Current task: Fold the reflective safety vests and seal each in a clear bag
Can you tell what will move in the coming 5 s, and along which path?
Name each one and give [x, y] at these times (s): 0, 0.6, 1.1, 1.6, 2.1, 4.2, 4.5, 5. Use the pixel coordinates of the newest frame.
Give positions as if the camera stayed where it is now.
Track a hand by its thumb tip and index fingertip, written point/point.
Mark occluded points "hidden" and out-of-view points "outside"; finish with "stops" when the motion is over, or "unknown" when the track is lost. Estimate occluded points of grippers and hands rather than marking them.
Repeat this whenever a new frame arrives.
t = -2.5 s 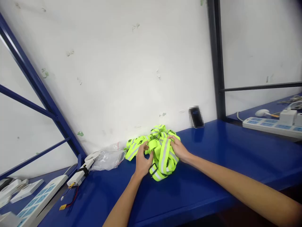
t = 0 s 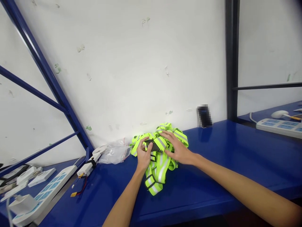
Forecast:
neon yellow reflective vest: [158, 161] [164, 160] [154, 140] [128, 125] [159, 152] [168, 159] [170, 158] [164, 150]
left hand: [152, 143]/[149, 138] [158, 146]/[155, 137] [137, 124]/[130, 120] [117, 99]/[110, 93] [155, 131]/[153, 127] [160, 142]/[159, 137] [168, 150]/[164, 138] [158, 141]/[153, 132]
right hand: [166, 150]/[160, 134] [167, 142]/[163, 136] [170, 160]/[163, 142] [175, 141]/[169, 137] [164, 129]/[161, 122] [167, 142]/[164, 131] [170, 144]/[165, 132] [168, 138]/[165, 130]

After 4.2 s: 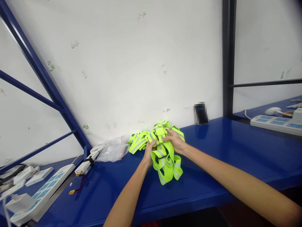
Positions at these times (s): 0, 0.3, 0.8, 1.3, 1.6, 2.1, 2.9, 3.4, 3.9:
neon yellow reflective vest: [164, 156] [166, 155] [161, 148] [158, 147] [157, 140] [155, 139] [153, 138] [156, 137] [155, 141]
left hand: [157, 139]/[156, 134] [164, 147]/[160, 136] [155, 139]/[150, 130] [155, 139]/[152, 134] [148, 135]/[143, 131] [151, 141]/[148, 132] [148, 139]/[143, 130] [152, 143]/[150, 131] [156, 145]/[157, 138]
right hand: [163, 139]/[160, 129] [167, 141]/[162, 129] [165, 136]/[161, 128] [159, 148]/[157, 149] [166, 137]/[163, 142] [169, 131]/[165, 125] [159, 140]/[157, 141] [159, 142]/[157, 138] [160, 145]/[156, 133]

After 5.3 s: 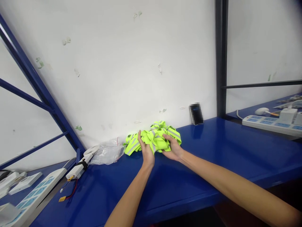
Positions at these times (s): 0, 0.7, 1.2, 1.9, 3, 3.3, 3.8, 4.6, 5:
neon yellow reflective vest: [156, 141] [155, 141] [162, 139] [161, 143] [160, 143] [160, 142] [159, 143] stops
clear plastic zip bag: [108, 153] [108, 153] [106, 154] [115, 156] [139, 157] [149, 150] [147, 152] [145, 154] [145, 153]
left hand: [151, 140]/[140, 131] [147, 145]/[150, 137] [124, 143]/[122, 137] [122, 151]/[122, 149] [152, 148]/[152, 143] [160, 156]/[149, 135] [158, 155]/[149, 138] stops
right hand: [161, 135]/[156, 133] [153, 148]/[154, 136] [161, 138]/[162, 133] [161, 142]/[161, 133] unknown

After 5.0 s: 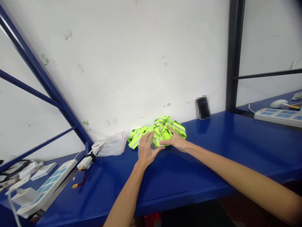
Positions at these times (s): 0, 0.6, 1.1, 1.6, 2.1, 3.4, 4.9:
neon yellow reflective vest: [161, 136] [161, 138] [161, 141] [161, 143] [161, 145] stops
clear plastic zip bag: [149, 146] [151, 147] [149, 150] [150, 150] [148, 151] [143, 153] [145, 153]
left hand: [164, 148]/[155, 132] [166, 152]/[154, 131] [167, 153]/[157, 135] [168, 155]/[160, 136] [165, 156]/[159, 140] [164, 152]/[159, 137] [167, 154]/[160, 136]
right hand: [160, 142]/[162, 126] [161, 141]/[162, 128] [161, 145]/[160, 135] [162, 150]/[158, 139] [164, 152]/[155, 140] [159, 146]/[160, 143] [162, 145]/[158, 138]

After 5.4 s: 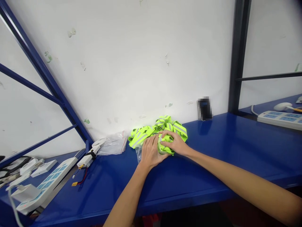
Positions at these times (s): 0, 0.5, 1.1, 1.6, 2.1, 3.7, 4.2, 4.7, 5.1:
neon yellow reflective vest: [165, 144] [165, 145] [165, 144] [165, 151] [162, 148] [152, 151] [151, 155] [154, 155] [154, 153]
clear plastic zip bag: [147, 152] [147, 152] [150, 150] [150, 153] [151, 152] [153, 153] [153, 156] [154, 155] [154, 153]
left hand: [169, 153]/[161, 135] [169, 154]/[162, 137] [172, 155]/[164, 137] [168, 164]/[165, 140] [172, 160]/[165, 136] [175, 152]/[170, 136] [159, 141]/[164, 138] [160, 142]/[158, 141] [154, 137]/[157, 139]
right hand: [162, 143]/[163, 139] [162, 145]/[161, 138] [162, 143]/[160, 132] [168, 154]/[159, 146] [162, 150]/[160, 147] unknown

